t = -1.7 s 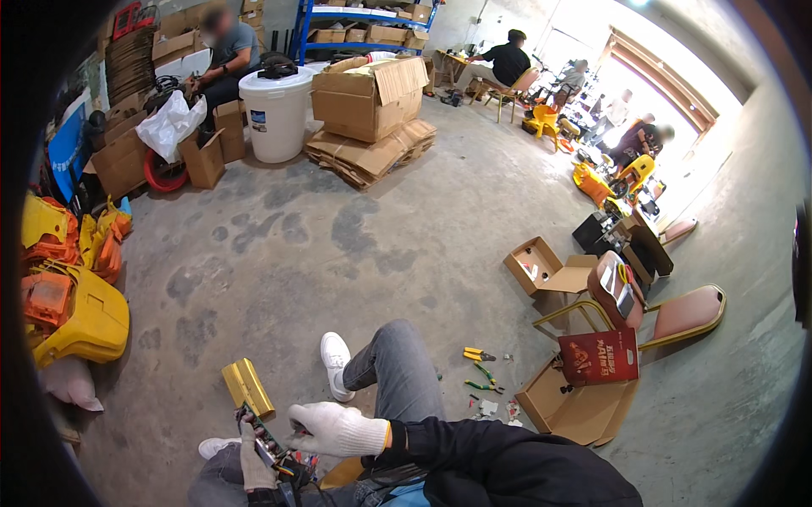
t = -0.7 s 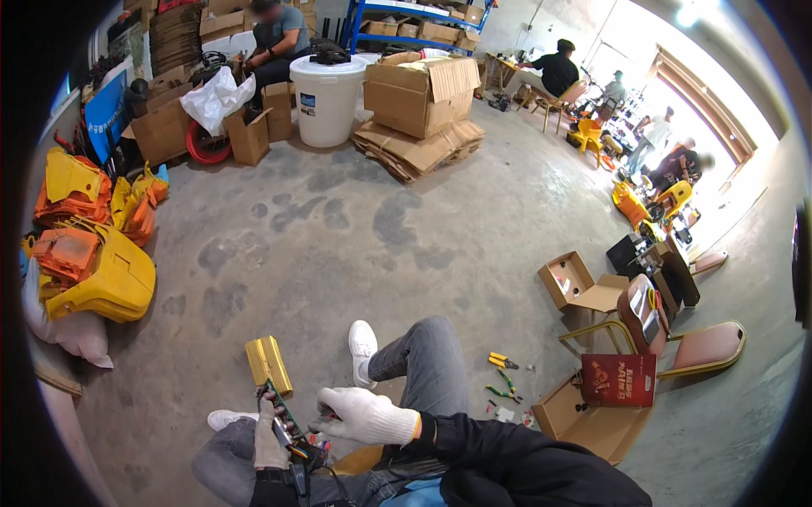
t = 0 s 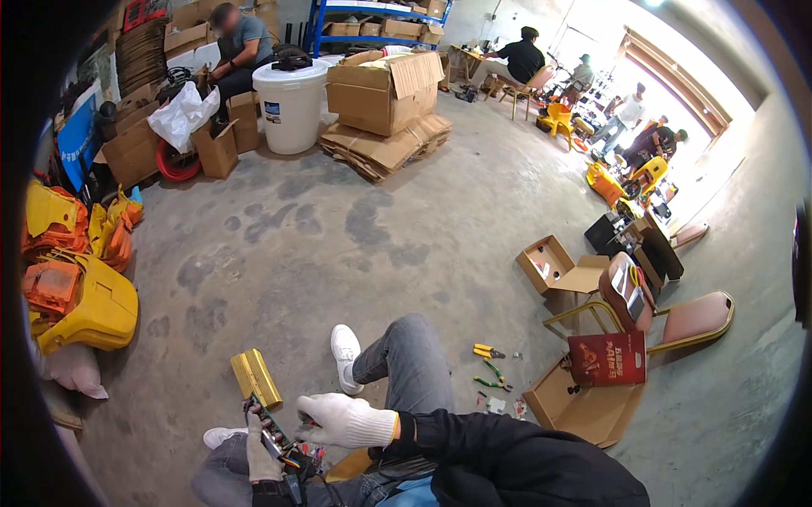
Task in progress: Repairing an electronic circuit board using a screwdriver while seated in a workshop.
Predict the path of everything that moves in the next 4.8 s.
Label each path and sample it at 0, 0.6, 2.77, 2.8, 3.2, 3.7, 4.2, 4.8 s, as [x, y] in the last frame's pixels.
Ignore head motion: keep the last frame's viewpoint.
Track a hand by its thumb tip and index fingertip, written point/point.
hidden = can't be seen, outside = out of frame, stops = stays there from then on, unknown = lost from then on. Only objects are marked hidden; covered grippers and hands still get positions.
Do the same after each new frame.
green circuit board with wires: [273, 436] [274, 438] [271, 421] stops
right hand: [301, 435]/[308, 414] [302, 436]/[310, 417] [306, 426]/[320, 410] [306, 426]/[319, 410] [312, 426]/[322, 409] [322, 435]/[313, 417] [313, 418]/[305, 400] [314, 421]/[305, 400]

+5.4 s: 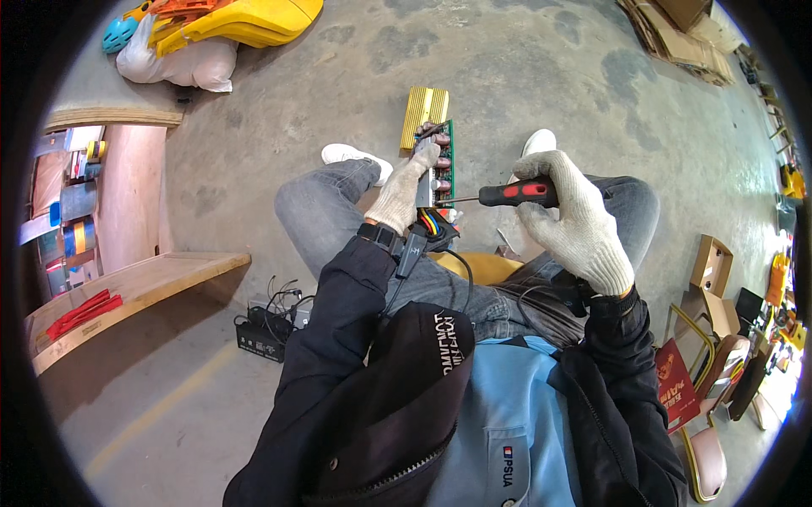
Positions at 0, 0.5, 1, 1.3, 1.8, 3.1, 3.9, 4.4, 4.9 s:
green circuit board with wires: [440, 167] [440, 167] [440, 166] [439, 166] [440, 166] [439, 169] [434, 174] [428, 185] [438, 166]
right hand: [521, 198]/[527, 168] [518, 199]/[526, 166] [522, 194]/[524, 167] [519, 199]/[525, 170] [522, 195]/[526, 171] [520, 189]/[528, 163] [518, 192]/[519, 166] [520, 202]/[520, 166] [532, 185]/[530, 159]

